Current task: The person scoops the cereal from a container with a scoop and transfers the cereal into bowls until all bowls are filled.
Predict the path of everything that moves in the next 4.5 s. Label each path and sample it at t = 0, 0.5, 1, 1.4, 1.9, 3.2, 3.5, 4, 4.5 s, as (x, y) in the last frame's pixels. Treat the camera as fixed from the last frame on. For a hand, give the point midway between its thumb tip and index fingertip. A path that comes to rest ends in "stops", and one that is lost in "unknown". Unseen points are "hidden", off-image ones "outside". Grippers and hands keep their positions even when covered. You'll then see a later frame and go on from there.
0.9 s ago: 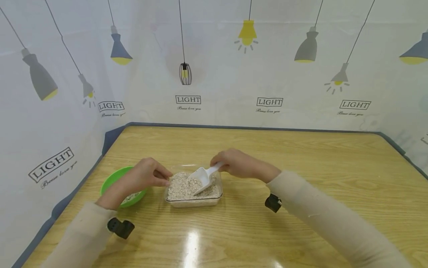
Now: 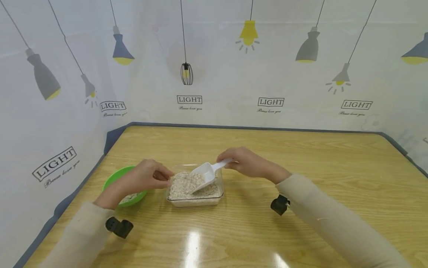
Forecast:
white plastic scoop: (207, 173) (205, 167) (198, 162) (185, 159) (167, 154) (148, 160) (143, 160) stops
left hand: (176, 178) (172, 176) (157, 170) (141, 169) (122, 167) (120, 176) stops
right hand: (221, 163) (222, 158) (216, 154) (204, 149) (187, 145) (165, 150) (161, 149) (156, 147) (156, 148)

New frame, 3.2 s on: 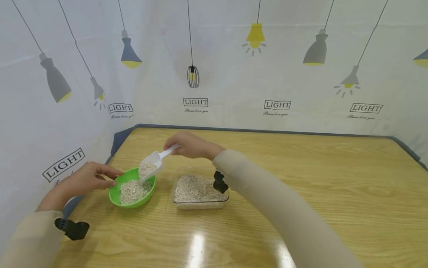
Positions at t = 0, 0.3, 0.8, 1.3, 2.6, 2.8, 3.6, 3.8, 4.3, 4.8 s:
white plastic scoop: (154, 162) (149, 162) (146, 161) (148, 162) (163, 158) (170, 157) (201, 161) (206, 164) (217, 166) (218, 167)
left hand: (127, 178) (127, 177) (127, 178) (127, 178) (126, 171) (129, 168) (169, 166) (177, 169) (181, 173) (181, 175)
right hand: (171, 152) (167, 151) (162, 149) (162, 150) (179, 146) (184, 145) (213, 150) (216, 152) (223, 152) (220, 154)

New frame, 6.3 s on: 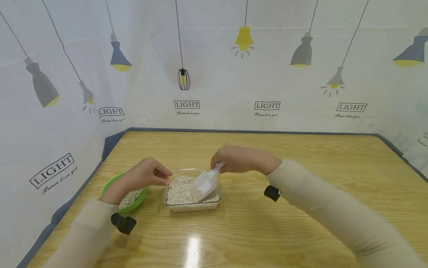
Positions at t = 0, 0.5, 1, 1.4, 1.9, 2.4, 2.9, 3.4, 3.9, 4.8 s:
white plastic scoop: (208, 181) (203, 182) (199, 184) (199, 183) (200, 182) (202, 178) (201, 172) (196, 165) (180, 162) (148, 171)
left hand: (173, 177) (173, 177) (173, 177) (173, 177) (174, 178) (173, 178) (167, 175) (152, 172) (129, 171) (115, 182)
right hand: (217, 170) (214, 172) (211, 174) (211, 174) (213, 173) (216, 169) (217, 162) (213, 155) (199, 152) (167, 159)

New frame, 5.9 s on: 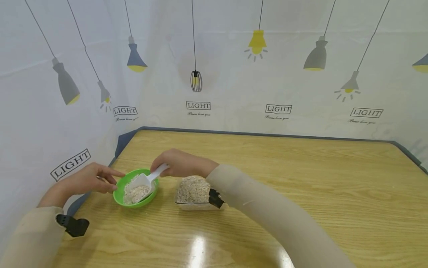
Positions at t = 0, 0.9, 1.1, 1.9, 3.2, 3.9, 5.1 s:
white plastic scoop: (144, 183) (136, 181) (137, 180) (148, 174) (201, 165) (215, 175) (207, 178)
left hand: (127, 180) (127, 180) (128, 180) (127, 181) (173, 172) (184, 180) (184, 179)
right hand: (160, 172) (149, 170) (151, 170) (163, 161) (214, 155) (223, 164) (219, 171)

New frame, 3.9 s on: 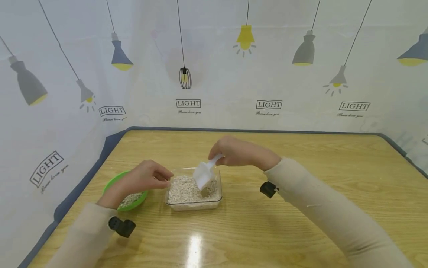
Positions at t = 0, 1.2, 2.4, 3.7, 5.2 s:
white plastic scoop: (205, 173) (198, 176) (197, 175) (195, 161) (154, 170)
left hand: (175, 179) (174, 178) (174, 178) (157, 172) (118, 176)
right hand: (214, 162) (209, 168) (211, 166) (213, 155) (174, 161)

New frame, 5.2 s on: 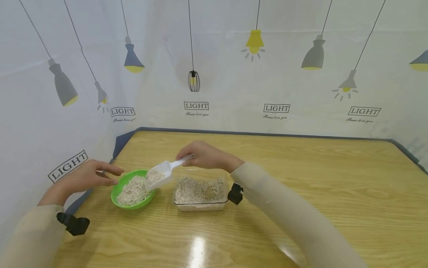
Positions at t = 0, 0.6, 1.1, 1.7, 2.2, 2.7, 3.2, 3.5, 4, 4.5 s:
white plastic scoop: (163, 171) (158, 172) (157, 171) (153, 172) (155, 168) (164, 163) (184, 159) (196, 162) (209, 174) (213, 183)
left hand: (127, 175) (130, 178) (130, 178) (130, 178) (129, 177) (128, 171) (149, 168) (165, 171) (179, 177) (180, 181)
right hand: (182, 163) (175, 161) (170, 157) (166, 158) (169, 156) (180, 152) (199, 148) (209, 151) (220, 161) (224, 170)

